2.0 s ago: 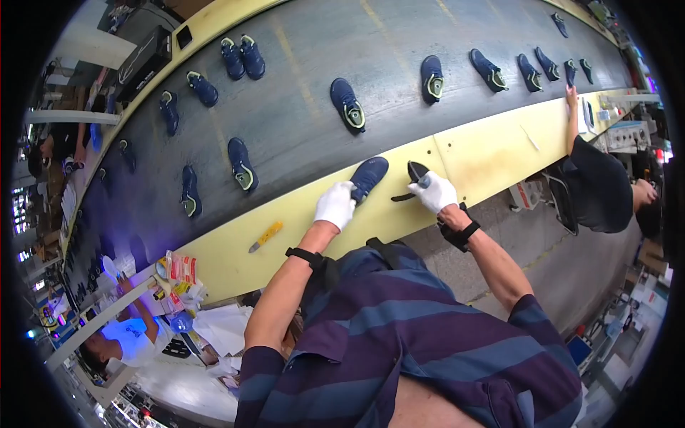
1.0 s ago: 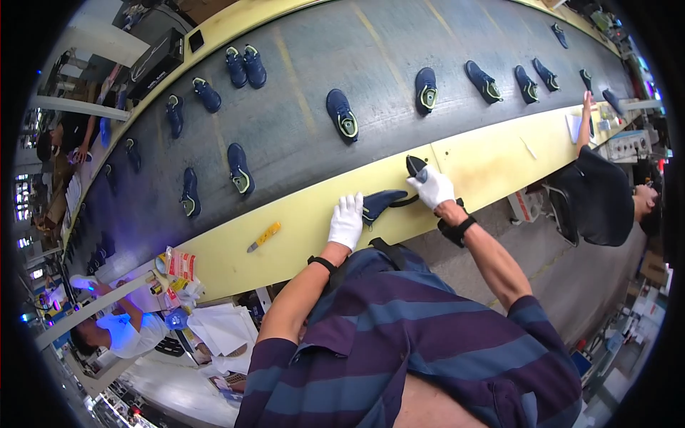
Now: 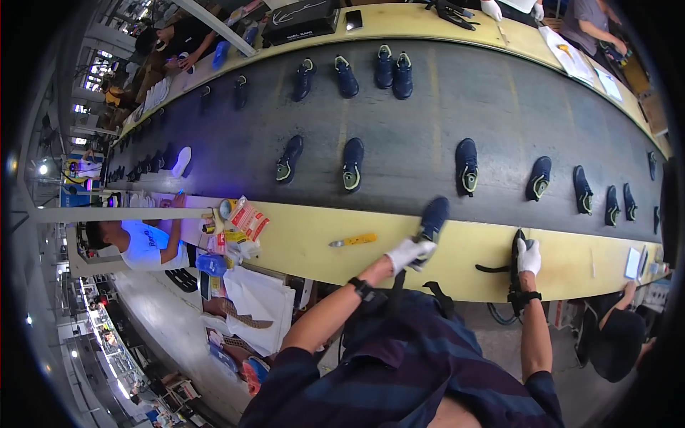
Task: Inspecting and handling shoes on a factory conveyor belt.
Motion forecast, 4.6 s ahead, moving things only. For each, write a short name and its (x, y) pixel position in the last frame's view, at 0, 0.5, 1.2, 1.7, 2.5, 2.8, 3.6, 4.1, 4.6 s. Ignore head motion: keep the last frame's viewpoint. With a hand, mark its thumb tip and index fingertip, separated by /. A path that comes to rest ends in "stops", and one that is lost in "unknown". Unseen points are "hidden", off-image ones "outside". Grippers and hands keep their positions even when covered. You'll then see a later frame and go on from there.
navy sneaker with green lining: (431, 225) (308, 157) (311, 162) stops
navy sneaker with green lining: (352, 164) (352, 164) (360, 173) (468, 249) (471, 245) (475, 240) (483, 233) (490, 256) (495, 257)
black handheld heat tool: (520, 253) (519, 253) (524, 257) (525, 249) (514, 251) (492, 262) (512, 271) (532, 265) (499, 268)
left hand: (434, 244)/(429, 253) (318, 175)/(312, 174) (367, 183)/(355, 178) (451, 262)/(455, 238) (461, 260)/(458, 251) (460, 255)/(459, 251) (465, 241)/(460, 230) (469, 274)/(469, 265) (463, 262)/(460, 246)
right hand: (520, 240)/(528, 244) (521, 238)/(528, 242) (525, 245)/(531, 249) (519, 241)/(526, 244) (503, 250)/(511, 252) (479, 259)/(489, 262) (501, 272)/(508, 273) (525, 262)/(532, 264) (486, 270)/(496, 272)

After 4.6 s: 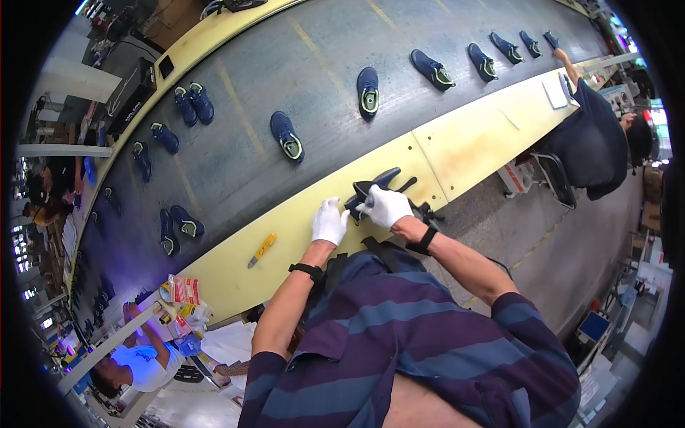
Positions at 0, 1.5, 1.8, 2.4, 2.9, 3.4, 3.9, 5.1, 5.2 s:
navy sneaker with green lining: (374, 187) (335, 191) (268, 186) (201, 187) stops
navy sneaker with green lining: (286, 136) (286, 136) (286, 136) (286, 136) (250, 158) (267, 164) (347, 184) (339, 200) (342, 194)
black handheld heat tool: (375, 197) (413, 153) (428, 156) (451, 166) (404, 161) (405, 165) (407, 159) (360, 184) (348, 193)
left hand: (346, 212)/(334, 200) (321, 178)/(349, 200) (252, 198)/(293, 198) (245, 194)/(261, 182) (275, 167)/(261, 169) (260, 170)/(272, 174) (333, 211)/(332, 181) (336, 213)/(320, 198) (337, 214)/(323, 200)
right hand: (362, 207)/(375, 202) (399, 156)/(413, 156) (418, 149)/(431, 146) (442, 150)/(450, 149) (392, 159)/(401, 154) (391, 161)/(402, 159) (392, 155)/(403, 153) (341, 197)/(352, 186) (336, 203)/(347, 193)

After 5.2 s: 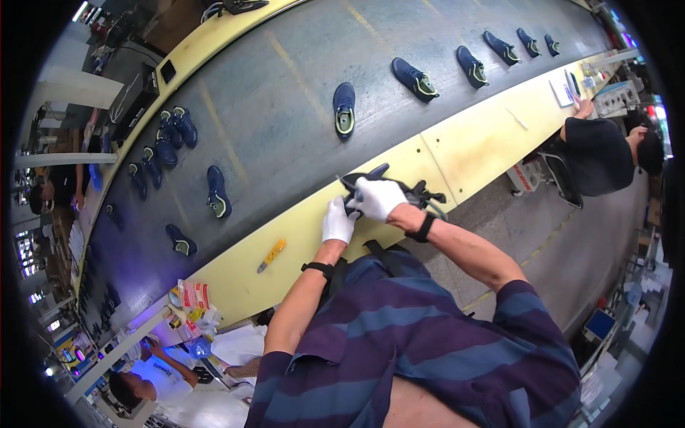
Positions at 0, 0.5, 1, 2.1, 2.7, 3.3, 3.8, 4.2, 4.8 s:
navy sneaker with green lining: (362, 190) (370, 184) (361, 168) (378, 172) (376, 174) (380, 170) (378, 169) (367, 184) (366, 192)
black handheld heat tool: (369, 189) (420, 160) (430, 158) (418, 166) (435, 165) (449, 165) stops
left hand: (355, 212)/(341, 197) (363, 212)/(348, 185) (352, 195)/(338, 180) (373, 199)/(358, 188) (368, 208)/(344, 180) (368, 197)/(356, 179) (361, 205)/(352, 189) (358, 203)/(341, 181) (368, 201)/(352, 188)
right hand: (357, 200)/(367, 190) (405, 163)/(418, 160) (416, 159)/(428, 157) (402, 173)/(415, 170) (382, 188)/(392, 182) (384, 168)/(385, 153) (358, 189)/(361, 186) (353, 189)/(356, 181) (370, 186)/(369, 180)

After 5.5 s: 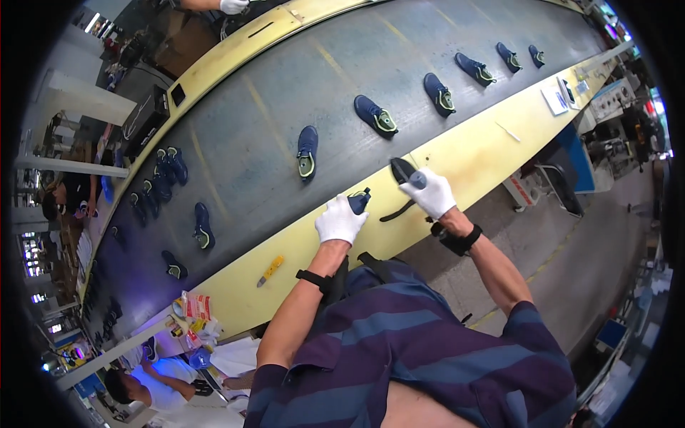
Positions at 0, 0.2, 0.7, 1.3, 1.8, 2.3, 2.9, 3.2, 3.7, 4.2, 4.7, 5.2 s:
navy sneaker with green lining: (356, 203) (354, 199) (319, 219) (244, 199) (213, 219) stops
navy sneaker with green lining: (307, 153) (307, 153) (307, 153) (307, 153) (307, 153) (299, 171) (340, 217) (348, 214) (345, 214) (347, 212) (348, 220) (349, 220)
black handheld heat tool: (415, 180) (376, 197) (410, 177) (438, 180) (422, 176) (418, 183) (408, 178) (357, 220) (374, 226) (407, 179) (391, 189) (370, 213)
left hand: (367, 217)/(343, 205) (367, 209)/(347, 202) (339, 224)/(318, 222) (246, 217)/(244, 220) (294, 185)/(265, 179) (310, 181)/(298, 176) (335, 232)/(335, 233) (342, 235)/(339, 237) (340, 231)/(339, 230) (342, 239)/(338, 231) (341, 239)/(329, 230) (350, 234)/(334, 230)
right hand: (402, 187)/(412, 182) (364, 205)/(375, 200) (397, 183)/(408, 178) (419, 174)/(429, 170) (413, 176)/(425, 174) (406, 182)/(419, 180) (397, 184)/(409, 180) (346, 228)/(359, 221) (364, 239)/(375, 229) (391, 184)/(402, 177) (378, 199)/(390, 192) (358, 222)/(372, 215)

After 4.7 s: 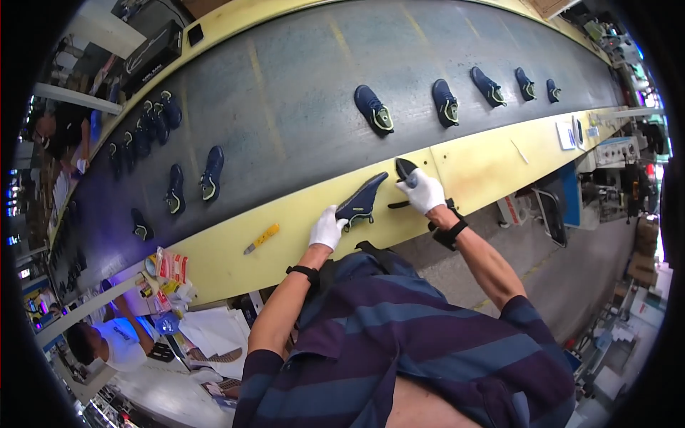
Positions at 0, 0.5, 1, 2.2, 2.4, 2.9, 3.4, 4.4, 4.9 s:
navy sneaker with green lining: (361, 200) (361, 200) (380, 197) (383, 189) (349, 190) (235, 150) (226, 167) stops
navy sneaker with green lining: (374, 109) (374, 109) (374, 109) (374, 109) (374, 109) (374, 109) (364, 103) (385, 170) (369, 174)
black handheld heat tool: (412, 179) (387, 198) (427, 172) (419, 185) (432, 172) (438, 171) (439, 173) (441, 179) (441, 179)
left hand: (346, 218)/(334, 206) (358, 214)/(340, 208) (384, 205)/(366, 214) (370, 176)/(384, 201) (342, 180)/(361, 205) (228, 183)/(249, 174) (288, 221)/(281, 202) (369, 201)/(360, 175) (366, 199)/(360, 188)
right hand: (397, 185)/(409, 181) (373, 204)/(386, 201) (415, 173)/(427, 174) (405, 193)/(417, 189) (416, 175)/(429, 174) (431, 167)/(441, 162) (361, 127)/(372, 112) (366, 194)/(369, 187) (367, 187)/(371, 181)

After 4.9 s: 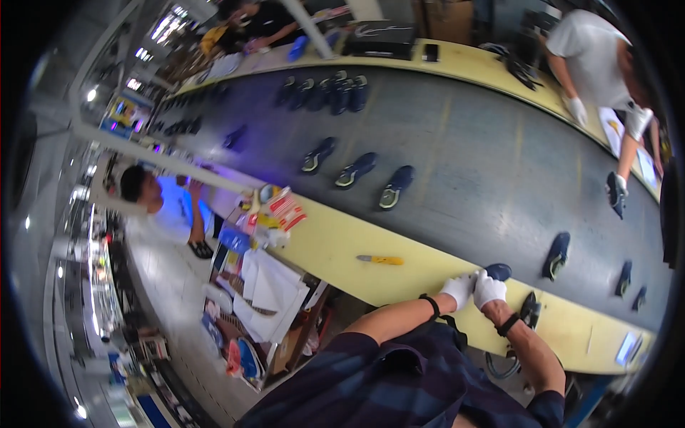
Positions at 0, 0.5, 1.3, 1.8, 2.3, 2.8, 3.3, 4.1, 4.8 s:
navy sneaker with green lining: (491, 275) (495, 274) (489, 268) (488, 271) (485, 271) (484, 272) (469, 260) (476, 260) (483, 280)
black handheld heat tool: (529, 314) (529, 314) (529, 314) (529, 314) (529, 314) (523, 312) (485, 287) (500, 280) (525, 299)
left hand: (468, 289)/(471, 277) (472, 285)/(473, 280) (464, 285)/(457, 274) (470, 288)/(469, 284) (465, 279)/(460, 273) (465, 289)/(461, 271) (454, 270)/(448, 264) (459, 270)/(453, 266) (473, 305)/(474, 274)
right hand: (478, 282)/(484, 279) (482, 287)/(485, 281) (468, 276)/(471, 271) (469, 278)/(470, 279) (468, 289)/(471, 281) (531, 313)/(543, 307) (476, 287)/(486, 288) (493, 276)/(497, 279) (520, 296)/(529, 298)

